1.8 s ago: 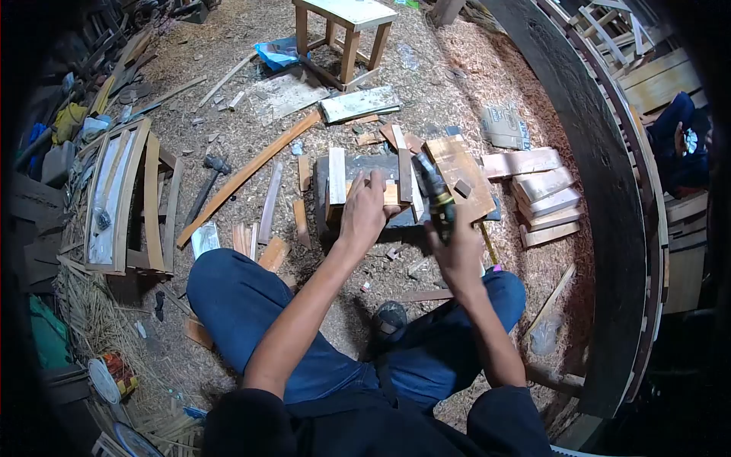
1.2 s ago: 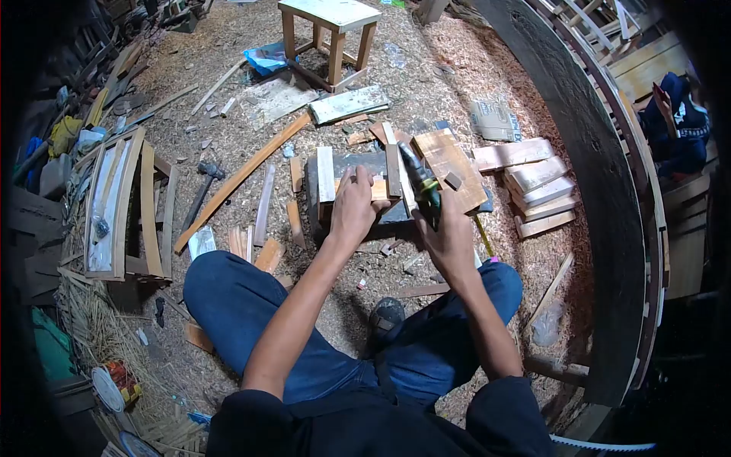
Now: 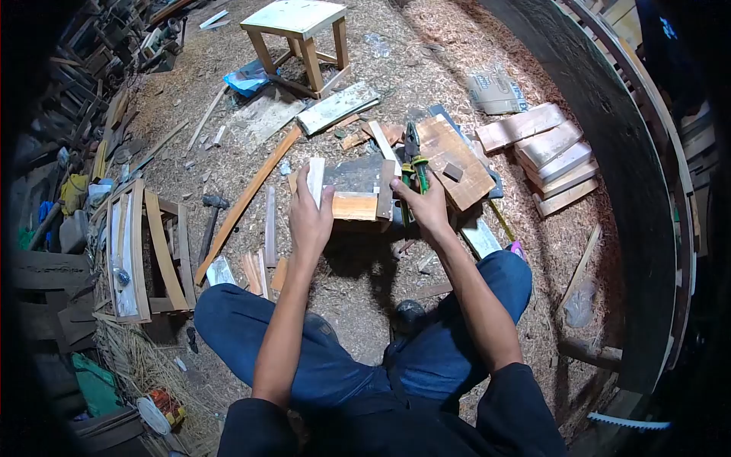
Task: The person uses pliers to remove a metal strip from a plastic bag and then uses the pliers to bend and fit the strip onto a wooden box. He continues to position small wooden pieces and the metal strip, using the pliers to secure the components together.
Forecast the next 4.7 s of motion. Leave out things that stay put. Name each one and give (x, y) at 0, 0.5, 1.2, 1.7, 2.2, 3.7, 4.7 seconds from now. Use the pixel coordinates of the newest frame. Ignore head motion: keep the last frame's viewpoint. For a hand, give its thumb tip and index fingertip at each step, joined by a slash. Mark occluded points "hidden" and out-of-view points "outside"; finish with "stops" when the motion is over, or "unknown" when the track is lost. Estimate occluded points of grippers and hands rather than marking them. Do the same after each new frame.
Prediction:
green-handled pliers: (413, 161) (406, 162) (414, 165) (448, 167) (459, 167) (445, 163) (441, 167)
small clear plastic bag: (416, 171) (416, 171) (416, 171) (416, 171) (423, 174) (422, 182) (421, 185)
left hand: (329, 187)/(307, 169) (329, 180)/(314, 157) (331, 180)/(309, 156) (402, 219)/(386, 188) (428, 178)/(422, 176) (418, 187)/(415, 179) (415, 186)/(408, 179)
right hand: (392, 182)/(404, 174) (388, 186)/(400, 174) (394, 184)/(407, 178) (439, 176)/(448, 190) (454, 182)/(456, 188) (431, 188)/(430, 181) (427, 193)/(431, 187)

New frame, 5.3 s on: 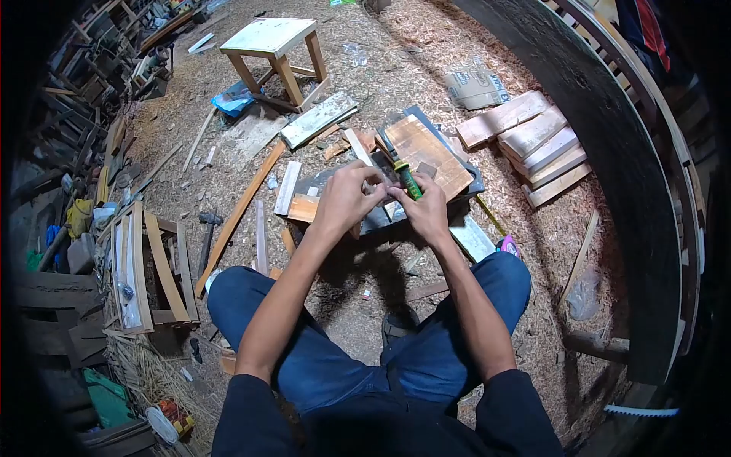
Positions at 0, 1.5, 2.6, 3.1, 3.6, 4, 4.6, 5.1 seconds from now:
green-handled pliers: (401, 168) (375, 164) (369, 170) (364, 206) (346, 215) (348, 215) (352, 210) (354, 208)
left hand: (383, 188)/(379, 181) (328, 205)/(330, 200) (341, 204)/(341, 190) (343, 212)/(335, 181) (339, 215)/(310, 171) (340, 214)/(309, 170) (334, 220)/(326, 203) (339, 222)/(329, 218)
right hand: (390, 191)/(396, 186) (364, 180)/(371, 189) (361, 191)/(370, 192) (363, 227)/(385, 204) (348, 235)/(363, 210) (352, 236)/(364, 216) (353, 230)/(368, 206) (352, 235)/(351, 204)

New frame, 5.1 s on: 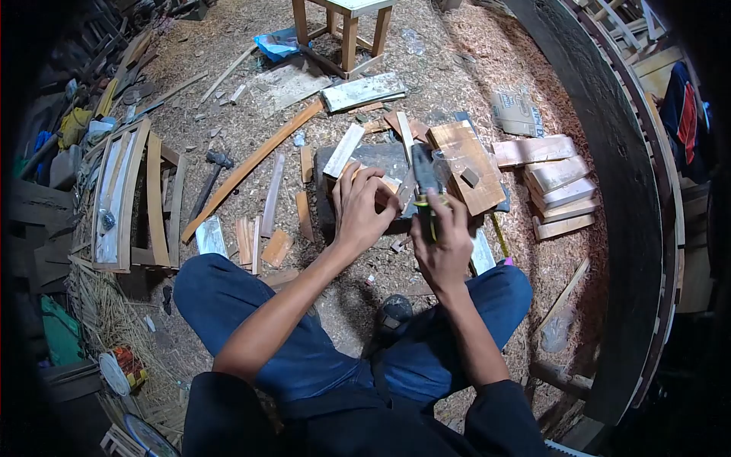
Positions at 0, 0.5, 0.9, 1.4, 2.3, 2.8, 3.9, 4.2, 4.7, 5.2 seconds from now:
green-handled pliers: (426, 194) (420, 194) (421, 194) (419, 194) (417, 195) (436, 182) (420, 195) (418, 196) (427, 189) (434, 187)
left hand: (392, 203)/(383, 195) (394, 202)/(384, 196) (405, 196)/(399, 185) (407, 190)/(400, 184) (395, 196)/(387, 195) (394, 198)/(387, 196) stops
right hand: (413, 221)/(426, 190) (416, 218)/(425, 190) (418, 211)/(431, 189) (415, 211)/(429, 187) (415, 211)/(426, 187) (427, 198)/(441, 174) (425, 215)/(438, 188) (423, 219)/(433, 189) (424, 211)/(440, 183) (422, 208)/(437, 185)

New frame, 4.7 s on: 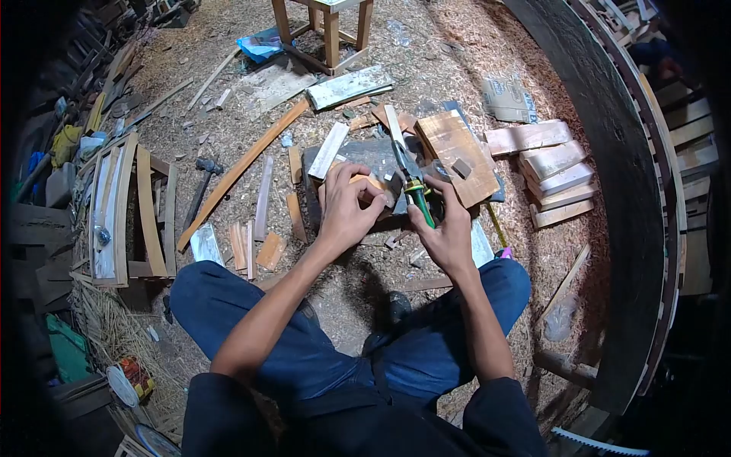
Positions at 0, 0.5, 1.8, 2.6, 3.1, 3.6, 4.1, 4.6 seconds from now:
green-handled pliers: (413, 185) (420, 183) (439, 171) (425, 183) (413, 196) stops
right hand: (411, 208)/(427, 179) (408, 206)/(424, 180) (426, 191)/(448, 164) (423, 207)/(441, 178) (414, 221)/(426, 187) (416, 221)/(424, 192) (411, 219)/(423, 190) (415, 223)/(423, 194)

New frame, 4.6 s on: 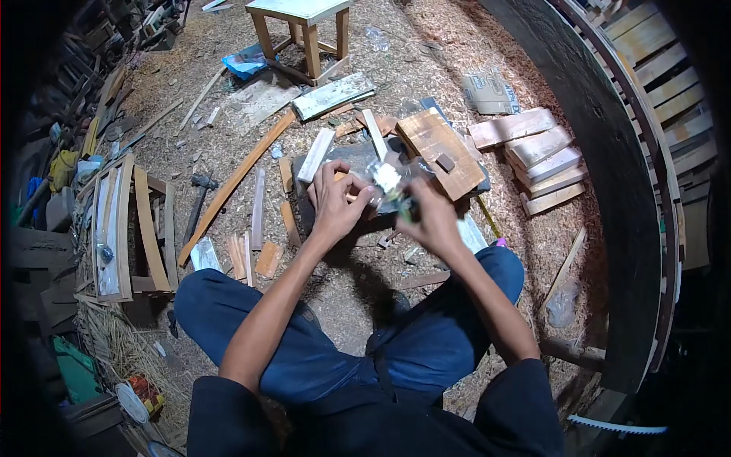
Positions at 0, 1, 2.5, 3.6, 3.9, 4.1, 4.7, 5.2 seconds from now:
green-handled pliers: (394, 191) (392, 188) (391, 195) (405, 168) (393, 168) (380, 183) (404, 182) (384, 202)
small wooden box frame: (347, 181) (347, 179) (347, 177) (352, 159) (351, 159) (349, 159) (358, 158) (343, 165)
left hand: (372, 193)/(362, 191) (381, 208)/(364, 191) (378, 209)/(358, 200) (361, 202)/(352, 186) (361, 202)/(353, 186) (361, 203)/(353, 186) (353, 201)/(351, 182) (313, 199)/(319, 179)
right hand: (400, 217)/(404, 189) (393, 213)/(412, 185) (403, 223)/(415, 193) (395, 200)/(412, 166) (389, 196)/(403, 167) (383, 212)/(393, 184) (404, 218)/(411, 206) (401, 229)/(401, 209)

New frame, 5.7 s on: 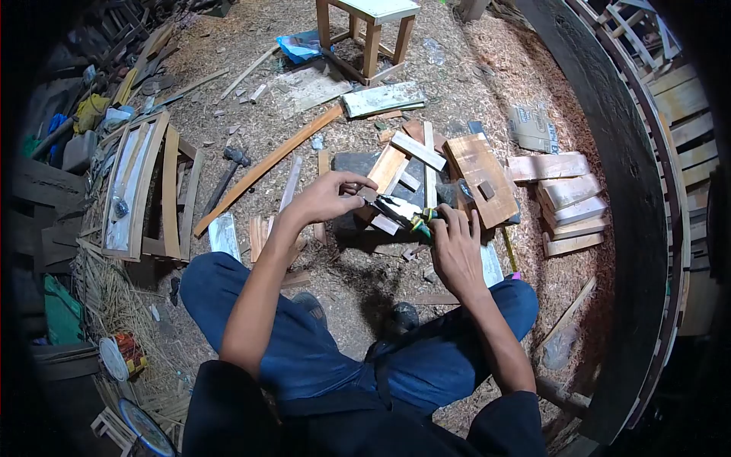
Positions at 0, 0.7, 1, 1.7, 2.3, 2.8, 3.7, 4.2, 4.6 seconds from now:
green-handled pliers: (413, 218) (414, 216) (415, 215) (432, 224) (427, 217) (428, 200) (428, 186) (438, 183) (429, 192)
small wooden box frame: (393, 177) (393, 177) (393, 175) (391, 175) (387, 175) (388, 175) (381, 175) stops
left hand: (363, 205)/(371, 190) (374, 195)/(376, 183) (371, 192)/(373, 183) (396, 203)/(387, 192) (393, 201)/(382, 193) (395, 203)/(393, 198) stops
right hand: (437, 237)/(438, 222) (434, 235)/(433, 216) (439, 233)/(441, 214) (453, 247)/(457, 234) (438, 250)/(445, 231) (422, 229)/(442, 210) (421, 211)/(452, 179) (414, 215)/(443, 189) (412, 221)/(438, 206)

